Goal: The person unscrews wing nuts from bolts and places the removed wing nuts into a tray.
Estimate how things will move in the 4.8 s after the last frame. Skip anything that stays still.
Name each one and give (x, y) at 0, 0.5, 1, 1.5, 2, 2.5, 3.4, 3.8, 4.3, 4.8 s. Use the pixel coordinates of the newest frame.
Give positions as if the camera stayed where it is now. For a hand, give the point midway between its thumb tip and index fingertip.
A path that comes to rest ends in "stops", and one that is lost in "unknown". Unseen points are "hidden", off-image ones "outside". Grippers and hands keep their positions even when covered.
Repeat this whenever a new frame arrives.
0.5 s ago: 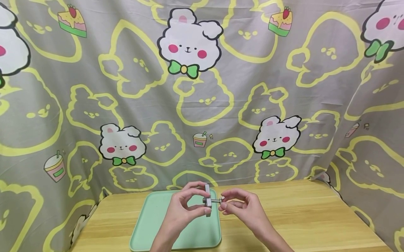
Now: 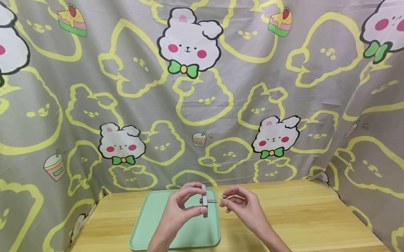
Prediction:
gray square block with bolt: (205, 201) (198, 228) outside outside outside outside outside outside outside outside
small metal wing nut: (223, 200) (223, 206) (206, 213) (189, 211) (185, 213) stops
left hand: (207, 201) (199, 222) (191, 248) outside outside outside outside unknown
right hand: (224, 199) (223, 203) (205, 211) (191, 212) (187, 213) (195, 213) (242, 224) (258, 229) (265, 234) (269, 232)

